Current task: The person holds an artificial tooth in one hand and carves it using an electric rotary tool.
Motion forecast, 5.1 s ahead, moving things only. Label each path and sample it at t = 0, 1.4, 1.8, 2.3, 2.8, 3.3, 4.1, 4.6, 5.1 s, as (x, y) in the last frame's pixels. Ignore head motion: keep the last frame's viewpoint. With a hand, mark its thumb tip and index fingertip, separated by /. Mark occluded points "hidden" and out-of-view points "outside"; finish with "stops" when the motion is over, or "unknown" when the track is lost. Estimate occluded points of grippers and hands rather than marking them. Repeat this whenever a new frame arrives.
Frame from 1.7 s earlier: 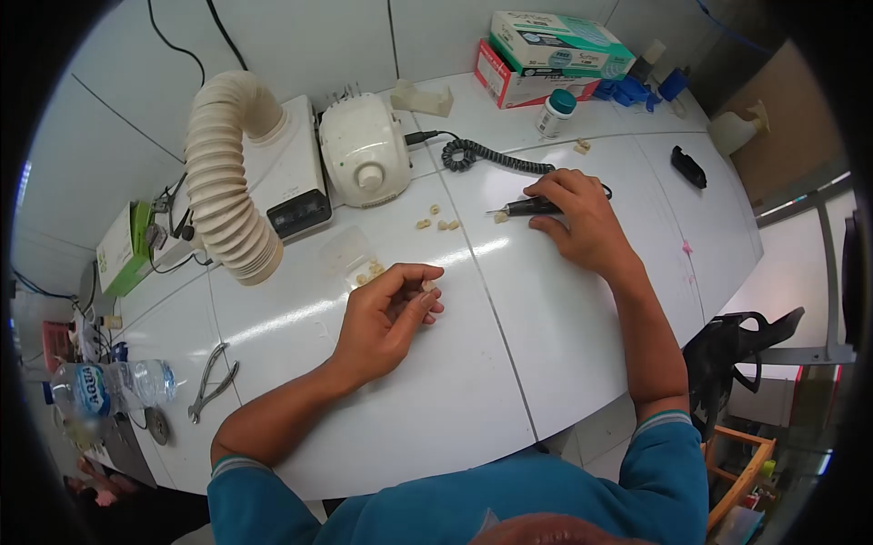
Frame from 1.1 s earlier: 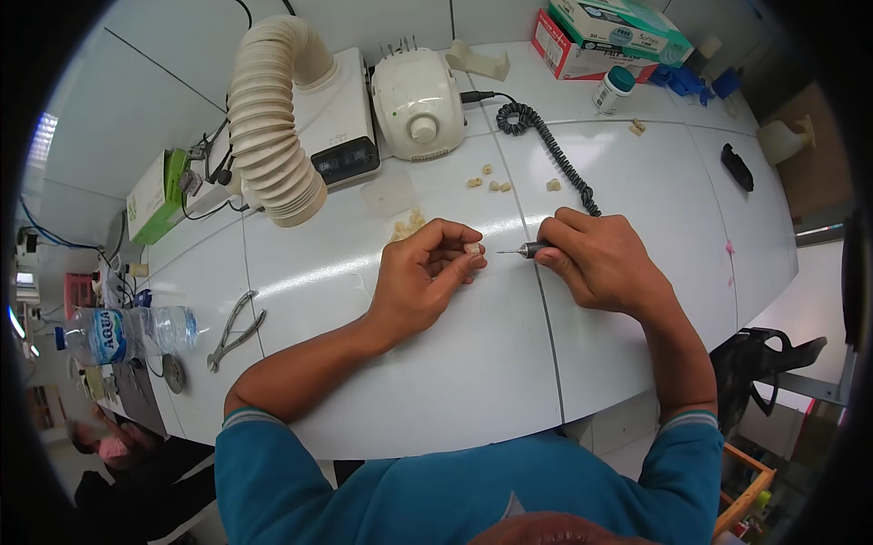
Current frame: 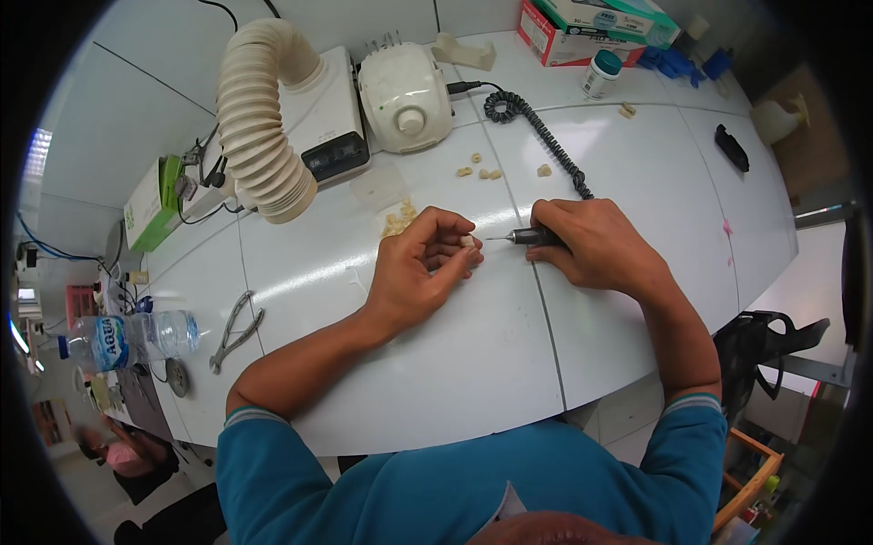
black rotary tool handpiece: (537, 236) (531, 242) stops
right hand: (534, 253)/(550, 230) (528, 256)/(548, 238) (514, 266)/(543, 243) stops

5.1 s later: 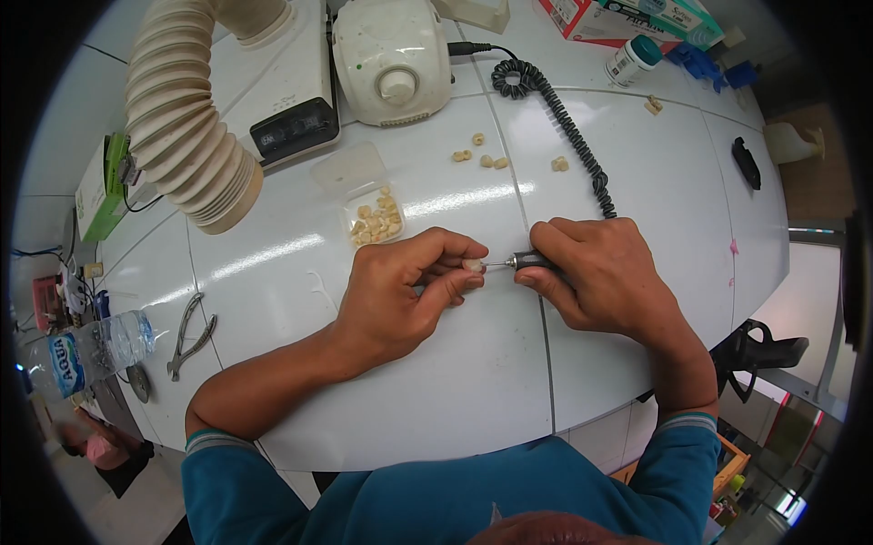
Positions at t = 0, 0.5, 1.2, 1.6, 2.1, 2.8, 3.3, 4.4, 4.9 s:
left hand: (468, 275)/(478, 253) (466, 277)/(477, 258) (473, 277)/(481, 259) (474, 277)/(482, 257) (478, 283)/(470, 267) stops

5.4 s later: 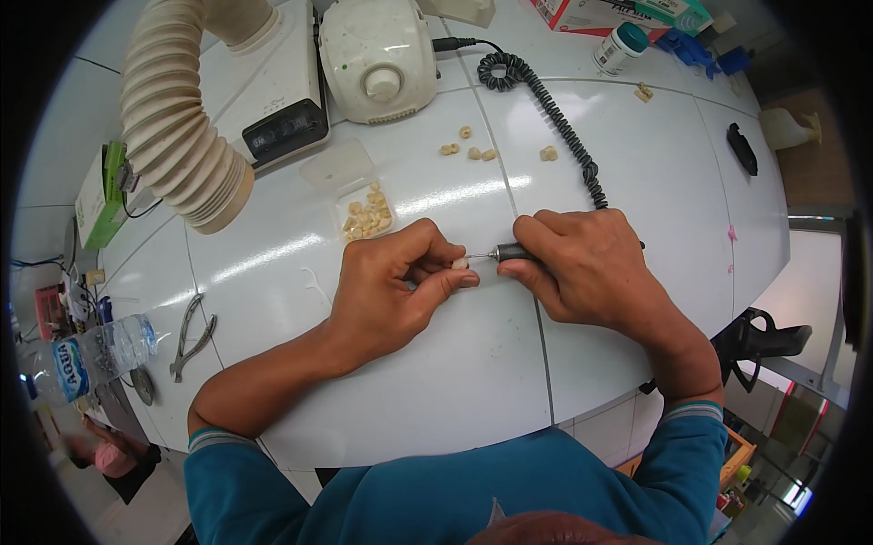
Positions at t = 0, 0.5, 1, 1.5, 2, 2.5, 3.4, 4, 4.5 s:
left hand: (465, 274)/(450, 266) (467, 275)/(446, 266) (468, 274)/(445, 266) (465, 274)/(446, 267) (463, 271)/(452, 263) (459, 268)/(464, 253) (468, 272)/(460, 255) (457, 270)/(466, 249) (459, 265)/(467, 251)

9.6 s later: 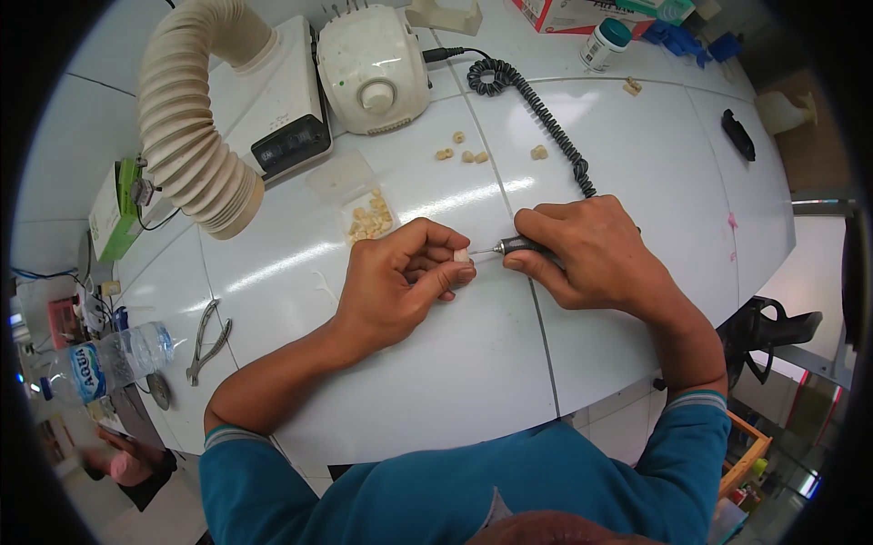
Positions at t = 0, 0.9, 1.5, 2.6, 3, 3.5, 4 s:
black rotary tool handpiece: (522, 245) (508, 255) (503, 257) (502, 260) (517, 241) stops
left hand: (460, 265)/(461, 248) (466, 275)/(432, 268) (465, 275)/(426, 275) (465, 276)/(429, 277) (461, 261)/(445, 247) (456, 267)/(457, 240) (459, 270)/(459, 244)
right hand: (510, 258)/(543, 245) (494, 272)/(529, 260) (492, 274)/(526, 261) (491, 276)/(524, 261) (501, 259)/(535, 246) stops

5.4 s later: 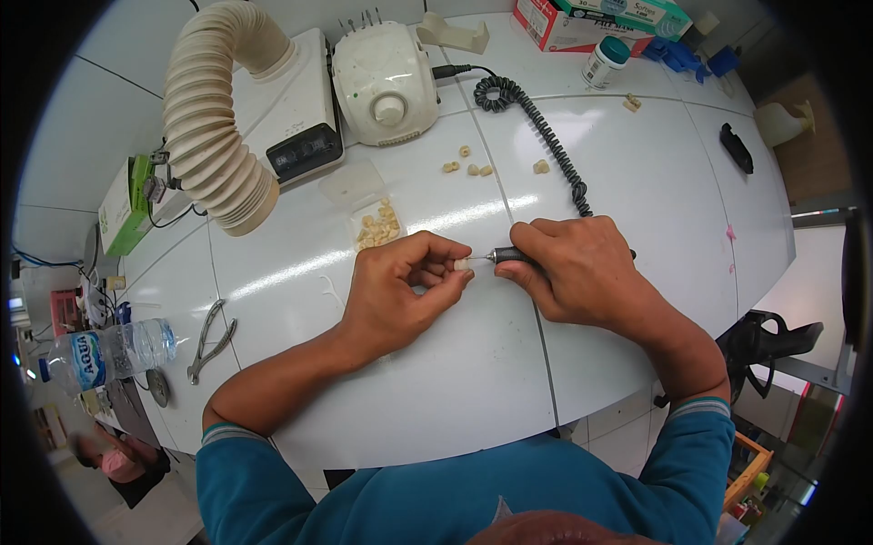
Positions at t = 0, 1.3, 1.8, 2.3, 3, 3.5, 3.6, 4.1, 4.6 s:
left hand: (463, 278)/(462, 256) (462, 277)/(463, 255) (462, 278)/(465, 259) (461, 281)/(468, 258) (458, 269)/(461, 246) (466, 274)/(469, 248) (462, 263)/(465, 239) (456, 257)/(460, 239) (455, 266)/(461, 240)

